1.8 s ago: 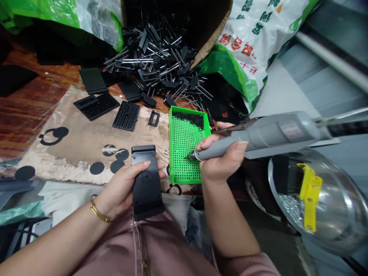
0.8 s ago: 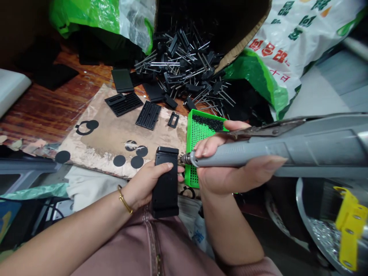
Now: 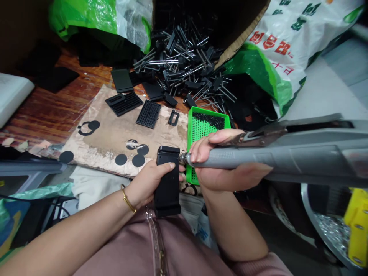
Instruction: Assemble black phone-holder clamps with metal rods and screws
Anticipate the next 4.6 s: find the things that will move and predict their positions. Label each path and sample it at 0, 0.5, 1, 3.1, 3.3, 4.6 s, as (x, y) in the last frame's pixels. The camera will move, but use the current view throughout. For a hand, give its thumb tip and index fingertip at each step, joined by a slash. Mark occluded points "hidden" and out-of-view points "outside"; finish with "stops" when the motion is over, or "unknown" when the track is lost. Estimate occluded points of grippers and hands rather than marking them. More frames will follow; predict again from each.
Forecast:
black phone-holder clamp: (167, 181) (166, 177) (166, 178) (168, 174) (168, 172) (164, 151)
grey electric screwdriver: (287, 156) (358, 164) (304, 155) hidden hidden (313, 161)
left hand: (179, 164)/(182, 166) (173, 162)/(181, 161) (176, 164)/(181, 161) (173, 158)/(175, 156) (170, 156)/(174, 155) (177, 159)/(178, 147)
right hand: (258, 162)/(212, 143) (347, 172)/(281, 132) (287, 158)/(252, 136) unknown

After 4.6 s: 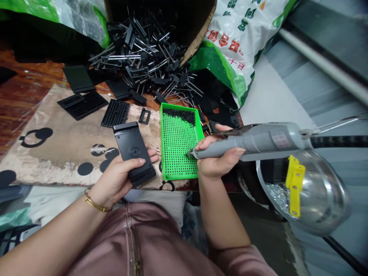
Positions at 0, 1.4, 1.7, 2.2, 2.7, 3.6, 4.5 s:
grey electric screwdriver: (253, 143) (235, 157) (229, 151) (268, 152) (252, 145) (224, 155) (221, 158)
right hand: (242, 147)/(217, 128) (217, 180)/(173, 152) (222, 183)/(172, 140) (254, 161)/(219, 136) (242, 152)/(215, 131) (205, 189)/(152, 143) (204, 190)/(155, 146)

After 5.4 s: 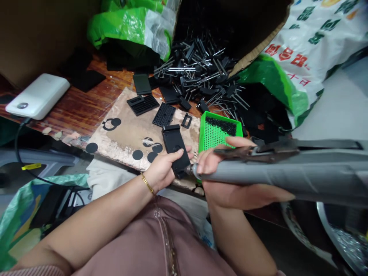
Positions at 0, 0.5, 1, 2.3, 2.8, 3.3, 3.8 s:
black phone-holder clamp: (177, 150) (183, 146) (184, 150) (192, 153) (183, 157) (179, 152) (189, 153)
grey electric screwdriver: (293, 173) (318, 116) stops
left hand: (183, 149)/(190, 147) (174, 135)/(191, 133) (161, 133)/(163, 130) (164, 141)/(166, 132) (149, 140)/(152, 128) (156, 139)/(159, 134) (150, 139)/(154, 131)
right hand: (291, 201)/(229, 139) (197, 169)/(209, 147) (215, 144)/(210, 133) (218, 149)/(213, 137) (216, 149)/(210, 137) (210, 148)/(206, 136) (216, 149)/(209, 139)

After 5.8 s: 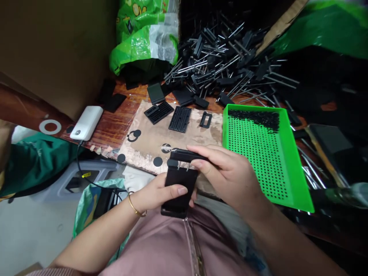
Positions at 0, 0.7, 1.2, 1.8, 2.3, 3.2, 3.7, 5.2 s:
black phone-holder clamp: (179, 186) (185, 190) (183, 191) (182, 188) (179, 189) (178, 189) (178, 190) (178, 194)
left hand: (189, 190)/(195, 197) (191, 186)/(198, 192) (190, 188)/(200, 193) (192, 189)/(197, 202) (194, 188)/(195, 194) (192, 184)/(192, 188) (192, 183)/(192, 187) (191, 186)/(194, 194)
right hand: (195, 158)/(185, 148) (195, 154)/(188, 147) (194, 155)/(186, 147) (196, 161)/(190, 150) (197, 157)/(190, 149) (195, 158)/(188, 152) (191, 161)/(182, 154) (193, 164)/(182, 157)

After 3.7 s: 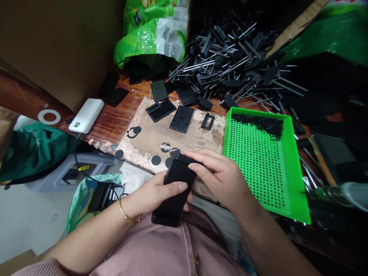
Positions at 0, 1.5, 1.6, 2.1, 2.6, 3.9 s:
black phone-holder clamp: (174, 191) (174, 195) (173, 193) (170, 166) (180, 154) (186, 163)
left hand: (189, 185)/(189, 189) (188, 189)/(191, 197) (187, 184)/(191, 192) (167, 153)/(177, 144) (156, 145)/(161, 135) (144, 147)/(150, 139)
right hand: (190, 162)/(182, 155) (192, 166)/(181, 158) (194, 164)/(183, 154) (206, 176)/(204, 158) (207, 158)/(208, 135) (233, 158)/(234, 139)

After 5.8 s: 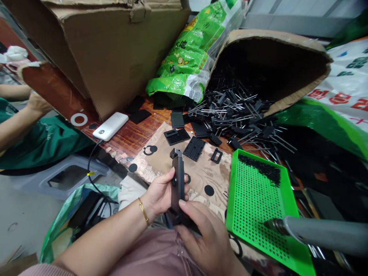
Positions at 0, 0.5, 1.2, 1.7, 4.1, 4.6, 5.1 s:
black phone-holder clamp: (178, 188) (187, 192) (181, 186) (177, 186) (126, 141) (131, 137) (141, 146)
left hand: (177, 169)/(180, 176) (191, 185)/(193, 176) (179, 185)/(185, 182) (179, 191)/(181, 184) (131, 135)/(132, 133) (134, 143)/(131, 131) (138, 156)/(136, 137)
right hand: (183, 223)/(179, 204) (196, 184)/(194, 176) (188, 190)/(187, 185) (183, 189)/(182, 184) unknown

